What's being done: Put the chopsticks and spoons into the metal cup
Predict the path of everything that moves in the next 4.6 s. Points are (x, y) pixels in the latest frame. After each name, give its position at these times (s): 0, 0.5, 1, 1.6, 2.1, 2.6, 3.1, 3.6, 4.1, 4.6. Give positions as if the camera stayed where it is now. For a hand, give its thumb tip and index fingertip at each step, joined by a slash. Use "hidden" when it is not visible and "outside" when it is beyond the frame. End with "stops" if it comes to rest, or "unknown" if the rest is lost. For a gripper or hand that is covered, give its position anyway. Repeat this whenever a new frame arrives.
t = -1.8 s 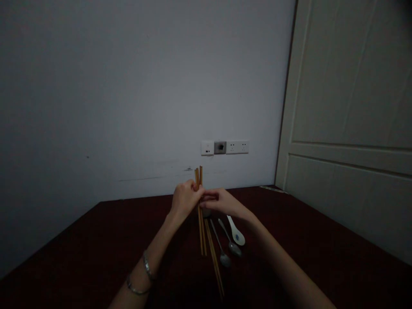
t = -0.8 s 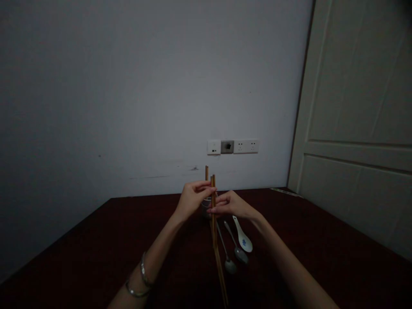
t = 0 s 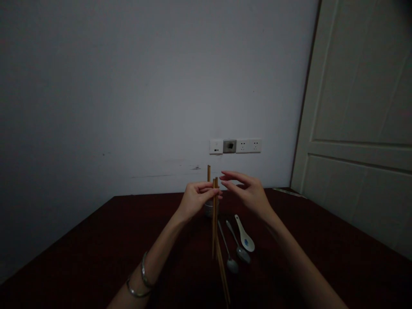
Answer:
pair of wooden chopsticks: (214, 218) (218, 219) (215, 221) (210, 218) (208, 215) (208, 216) (215, 203) (217, 167) (213, 179) (211, 185)
left hand: (221, 190)/(222, 187) (223, 193)/(226, 190) (223, 194)/(226, 193) (213, 185)/(213, 185) (210, 184)/(210, 183) (211, 187)/(212, 185) (192, 181)/(194, 179) (191, 201)/(192, 202) (190, 207)/(190, 205) (192, 207)/(192, 205)
right hand: (225, 183)/(222, 175) (222, 188)/(216, 180) (224, 187)/(216, 183) (214, 211)/(209, 205) (206, 210)/(206, 210) (207, 211)/(206, 210) (213, 196)/(213, 196) (215, 162)/(217, 163) (210, 173)/(213, 173) (209, 180)/(211, 181)

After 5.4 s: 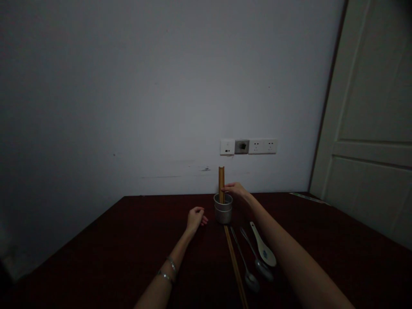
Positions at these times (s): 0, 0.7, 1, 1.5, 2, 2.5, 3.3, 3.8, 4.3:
left hand: (204, 209)/(205, 209) (204, 212)/(205, 211) (204, 213)/(206, 210) (204, 214)/(206, 210) (204, 214)/(206, 214) (207, 221)/(205, 214) (234, 235)/(224, 232) stops
right hand: (220, 189)/(223, 190) (228, 191)/(228, 188) (254, 200)/(252, 199) (275, 237)/(273, 220) (270, 246)/(268, 232) stops

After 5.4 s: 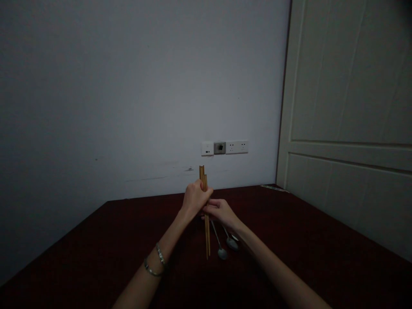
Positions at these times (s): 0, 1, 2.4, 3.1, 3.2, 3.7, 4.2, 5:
pair of wooden chopsticks: (207, 217) (204, 210) (204, 213) (205, 213) (205, 212) (200, 206) (196, 203) (195, 204)
left hand: (207, 188)/(204, 191) (208, 183)/(207, 183) (210, 188)/(212, 187) (211, 190)/(213, 188) (211, 190)/(213, 189) (204, 183)/(206, 185) (198, 179)/(198, 181) (197, 180)/(197, 180)
right hand: (201, 208)/(199, 208) (201, 207)/(196, 206) (206, 181)/(204, 179) (206, 182)/(203, 180) (206, 182)/(203, 180) (215, 172)/(212, 168) (197, 198)/(196, 196) (194, 198)/(194, 199)

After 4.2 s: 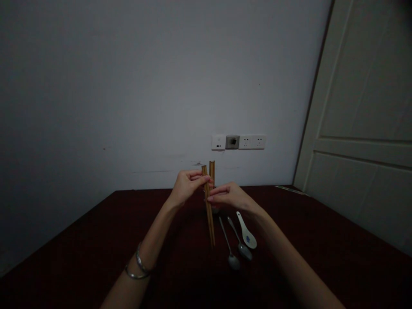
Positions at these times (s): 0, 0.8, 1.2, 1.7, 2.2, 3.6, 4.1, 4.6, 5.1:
pair of wooden chopsticks: (209, 208) (207, 208) (209, 204) (222, 162) (217, 173) (215, 185) stops
left hand: (210, 178)/(211, 179) (209, 178)/(209, 178) (199, 175)/(196, 164) (191, 187)/(193, 188) (190, 196)/(190, 199) (189, 199)/(191, 200) stops
right hand: (209, 200)/(207, 197) (205, 199)/(204, 200) (208, 195)/(207, 196) (220, 157)/(221, 158) (216, 166)/(217, 166) (215, 181)/(216, 181) (215, 183)/(216, 182) (215, 185)/(215, 185) (227, 180)/(226, 183)

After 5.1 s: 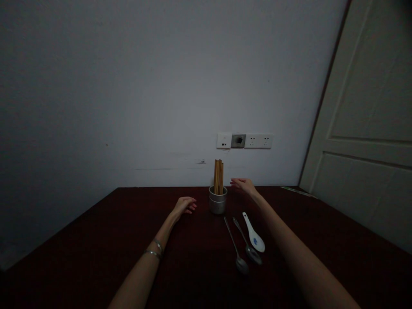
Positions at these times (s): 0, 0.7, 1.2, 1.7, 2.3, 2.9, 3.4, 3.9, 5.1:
long-handled metal spoon: (234, 245) (234, 245) (234, 245) (234, 245) (235, 244) (234, 242) (228, 215) (219, 196) (226, 208)
left hand: (195, 200)/(196, 202) (192, 199)/(194, 202) (190, 201)/(193, 203) (207, 228)/(210, 227) (233, 247)/(239, 246) (233, 247)/(237, 247) (234, 216)/(236, 215) (221, 194)/(222, 196) (228, 207)/(229, 210)
right hand: (232, 180)/(231, 183) (260, 224)/(254, 218) (263, 227)/(257, 219) (263, 226)/(257, 218) (263, 226)/(258, 219) (263, 226)/(257, 218) (263, 227)/(257, 219) (263, 227)/(257, 219) (226, 201)/(224, 201)

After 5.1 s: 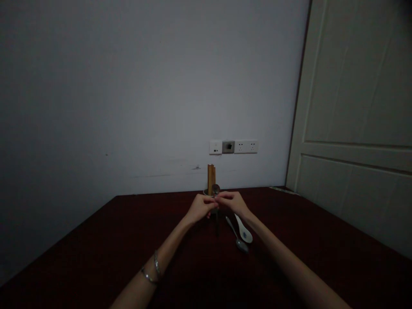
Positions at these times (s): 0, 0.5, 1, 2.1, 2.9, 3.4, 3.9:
long-handled metal spoon: (217, 206) (214, 198) (212, 174) (209, 190) stops
left hand: (219, 205)/(220, 207) (213, 201)/(214, 201) (185, 200)/(189, 200) (186, 205)/(190, 207) stops
right hand: (216, 199)/(216, 200) (213, 191)/(213, 192) (211, 167)/(212, 168) (206, 186)/(207, 187) stops

